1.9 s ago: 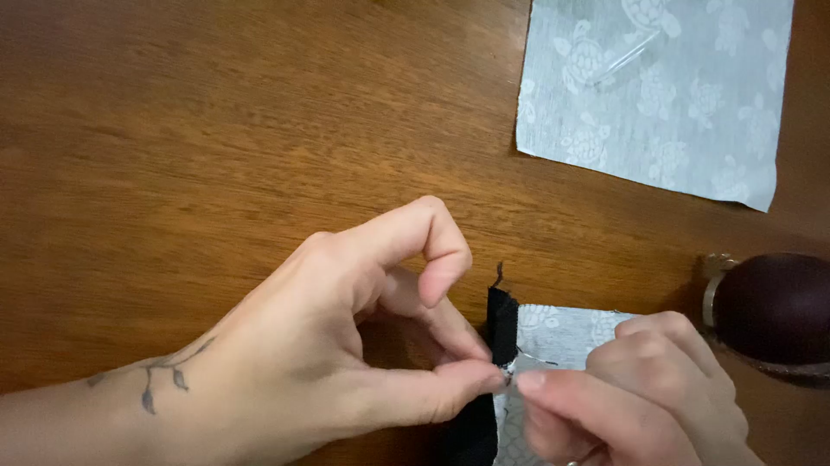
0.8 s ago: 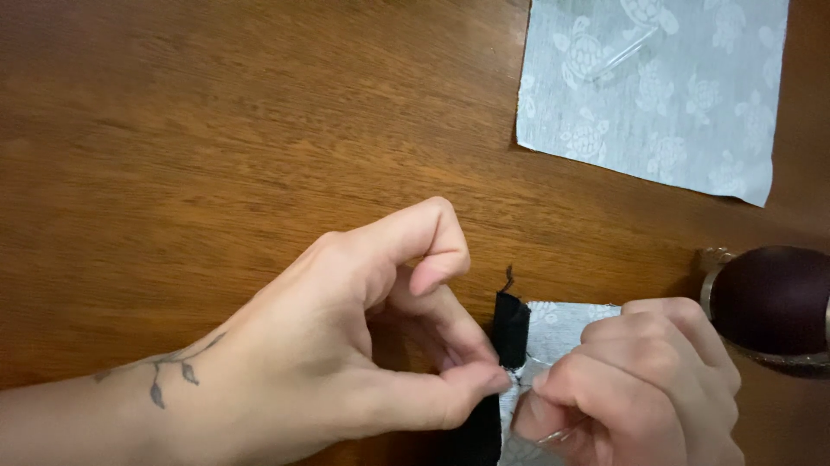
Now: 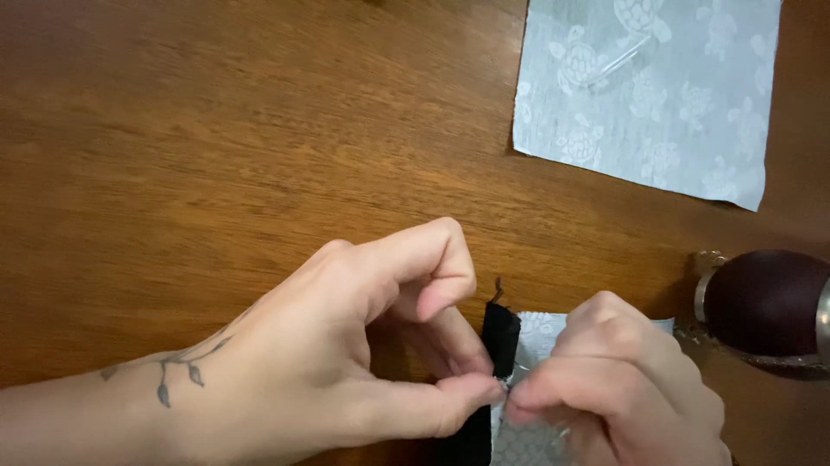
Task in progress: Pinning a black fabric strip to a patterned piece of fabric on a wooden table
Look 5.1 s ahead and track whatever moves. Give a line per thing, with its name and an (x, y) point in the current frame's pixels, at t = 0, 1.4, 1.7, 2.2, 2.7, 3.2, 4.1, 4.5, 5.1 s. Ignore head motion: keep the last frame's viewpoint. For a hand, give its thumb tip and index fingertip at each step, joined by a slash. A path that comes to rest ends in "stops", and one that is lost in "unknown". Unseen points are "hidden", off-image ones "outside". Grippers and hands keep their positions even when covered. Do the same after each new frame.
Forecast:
black fabric strip: (493, 371) (428, 435) (406, 454) (396, 453) (430, 416) (462, 400) (479, 430) (488, 390) (448, 401)
grey turtle-patterned fabric piece: (538, 362) (502, 446) outside (483, 458) outside outside outside (586, 433) (560, 362)
green-handled seam ripper: hidden hidden hidden hidden hidden (591, 390) (601, 372) (647, 401) (594, 404)
left hand: (488, 392)/(411, 323) (447, 370)/(445, 345) (443, 413)/(421, 374) (450, 348)/(470, 320) (463, 332)/(480, 274) (482, 418)/(486, 419) (484, 453)/(490, 441) (494, 414)/(490, 393) (476, 430)/(451, 443)
right hand: (530, 347)/(516, 392) outside outside unknown

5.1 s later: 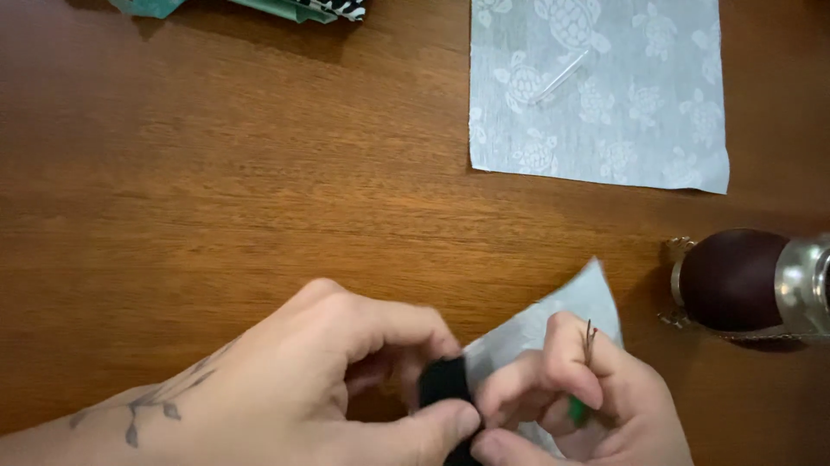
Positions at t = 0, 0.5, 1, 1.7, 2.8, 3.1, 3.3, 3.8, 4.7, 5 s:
black fabric strip: (449, 395) (456, 392) (470, 392) (472, 397) (462, 398) stops
grey turtle-patterned fabric piece: (545, 349) (529, 294) (530, 283) (520, 299) (516, 300) (516, 301) (515, 302) (512, 297) (512, 304) (514, 304)
green-handled seam ripper: (581, 386) (583, 367) (574, 359) hidden (555, 383) (557, 384) (558, 385) (545, 387) (520, 392) (559, 391)
left hand: (473, 417)/(452, 430) (473, 394)/(434, 437) (471, 404)/(467, 362) (471, 429)/(505, 378) (468, 431)/(504, 383) (468, 431)/(504, 383) (467, 431)/(503, 381) (465, 426)/(503, 376) stops
right hand: (476, 435)/(580, 405) (493, 416)/(584, 390) (512, 408)/(585, 375) (564, 368)/(528, 345) (521, 366)/(519, 387) (513, 366)/(524, 393) (512, 378)/(547, 386) (518, 376)/(497, 381) (552, 373)/(528, 366) (542, 385)/(536, 392)

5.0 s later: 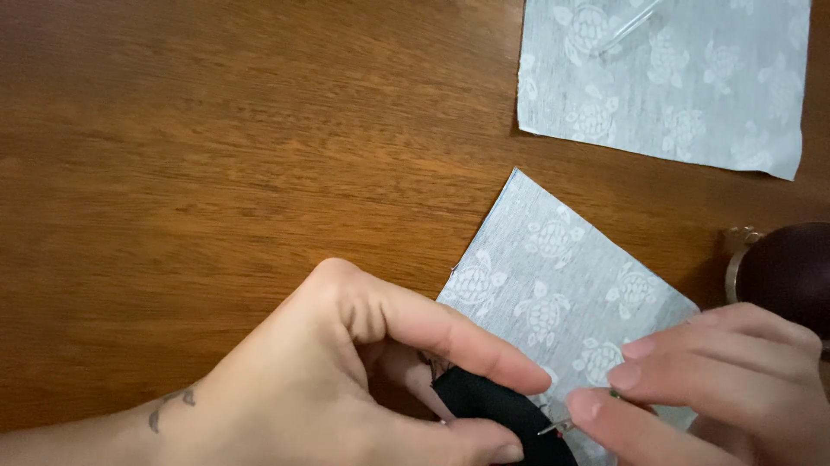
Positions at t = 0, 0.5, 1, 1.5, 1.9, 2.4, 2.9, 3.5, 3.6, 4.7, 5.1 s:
black fabric strip: (503, 410) (504, 412) (502, 411) (502, 410) (500, 410) (489, 402) (500, 417) (521, 420) (512, 417) (521, 425) (519, 431)
grey turtle-patterned fabric piece: (571, 304) (570, 304) (570, 304) (568, 297) (568, 297) (577, 305) (571, 305) (578, 305) (578, 308) (584, 311) (592, 318)
left hand: (511, 448)/(547, 395) (512, 449)/(548, 396) (513, 451)/(550, 397) (508, 447)/(550, 394) (510, 444)/(547, 397) (505, 430)/(539, 392) (506, 446)/(546, 397) (507, 439)/(548, 381) (502, 441)/(546, 387) (512, 450)/(552, 396) outside/(556, 401)
right hand: (582, 391)/(577, 401) (570, 357)/(567, 395) (563, 355)/(559, 396) (552, 411)/(531, 402) (556, 391)/(550, 395) (548, 421)/(542, 392) (549, 366)/(537, 429) (578, 416)/(568, 422) (566, 421)/(543, 398) (586, 430)/(559, 418) (568, 394)/(559, 407)

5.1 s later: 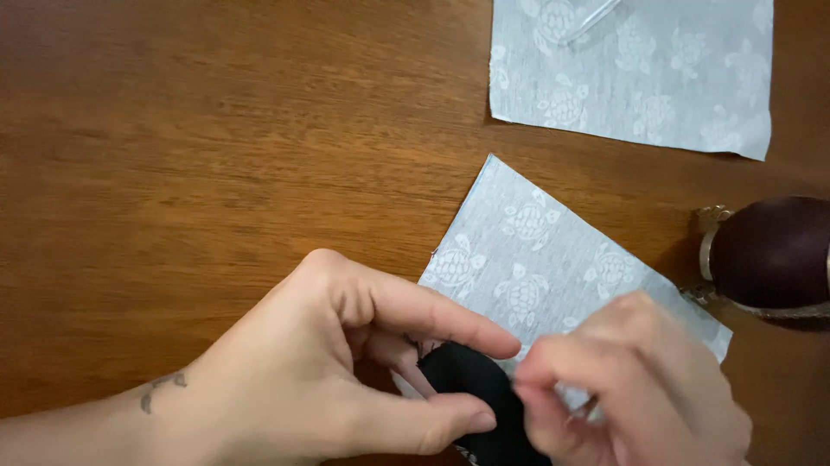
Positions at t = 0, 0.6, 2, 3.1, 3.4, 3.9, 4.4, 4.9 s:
black fabric strip: (485, 390) (494, 410) hidden (303, 419) (315, 365) (348, 396) (368, 372) (380, 323)
grey turtle-patterned fabric piece: (551, 285) (561, 295) (524, 228) (462, 417) (462, 404) (504, 423) (509, 420) (493, 428)
left hand: (480, 420)/(520, 363) (487, 419)/(532, 373) (502, 244)/(410, 259) (317, 270)/(322, 280) (329, 262)/(388, 200) (362, 313)/(416, 235) (372, 304)/(443, 222) (430, 350)/(414, 337)
right hand: (531, 355)/(526, 370) (529, 392)/(523, 367) outside (457, 374)/(549, 354) (462, 367)/(563, 366) (408, 313)/(522, 283) (454, 311)/(570, 287) (471, 341)/(614, 355)

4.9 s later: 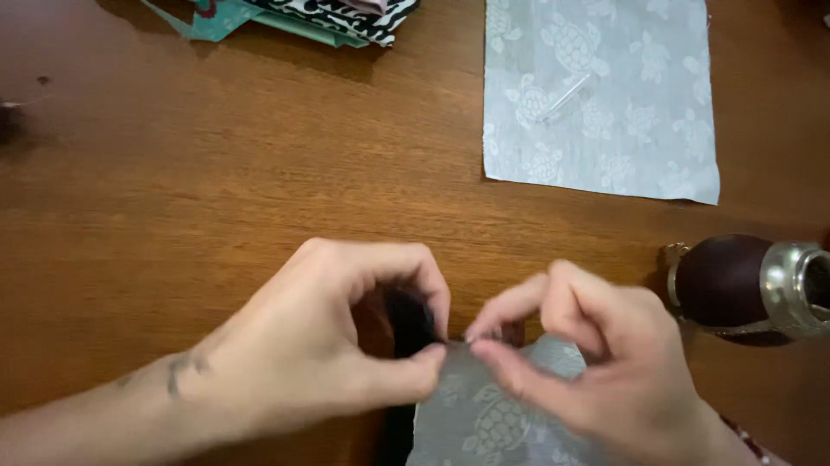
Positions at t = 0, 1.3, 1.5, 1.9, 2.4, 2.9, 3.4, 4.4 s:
black fabric strip: (409, 337) (424, 396) (427, 396) (424, 393) (419, 405) (425, 384) (418, 400) (392, 411)
grey turtle-patterned fabric piece: (499, 417) (568, 369) (584, 367) (571, 373) (511, 435) (503, 436) (539, 445) (452, 425)
left hand: (448, 358)/(436, 345) (473, 398)/(454, 417) (479, 400)/(445, 424) (482, 395)/(444, 419) (487, 404)/(444, 425) (473, 400)/(450, 425) (419, 398)/(444, 327) (397, 370)/(405, 366)
right hand: (478, 353)/(587, 356) (492, 370)/(491, 399) (496, 388)/(477, 375) (493, 387)/(530, 449) (515, 409)/(620, 465) (509, 412)/(606, 445) (497, 239)/(564, 256) outside

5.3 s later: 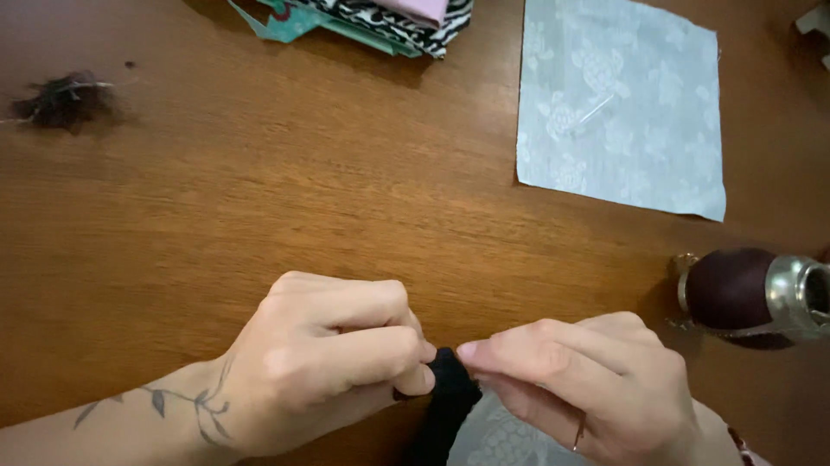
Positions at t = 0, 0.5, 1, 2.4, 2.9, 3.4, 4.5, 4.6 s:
black fabric strip: (445, 399) (435, 399) (432, 393) (446, 411) (459, 435) (469, 452) (416, 458) (409, 461)
grey turtle-patterned fabric piece: (506, 440) (487, 437) (492, 439) (553, 445) (557, 454) (560, 460) (492, 436) (492, 441)
green-handled seam ripper: hidden hidden hidden (531, 288) (470, 299) hidden hidden hidden
left hand: (436, 354)/(387, 374) (431, 357)/(404, 375) (431, 353)/(394, 370) (421, 430)/(406, 464) unknown
right hand: (483, 379)/(470, 357) (471, 388)/(447, 362) (476, 376)/(469, 361) (444, 309)/(427, 282) (409, 289)/(406, 301) (369, 274)/(363, 285) (20, 85)/outside outside

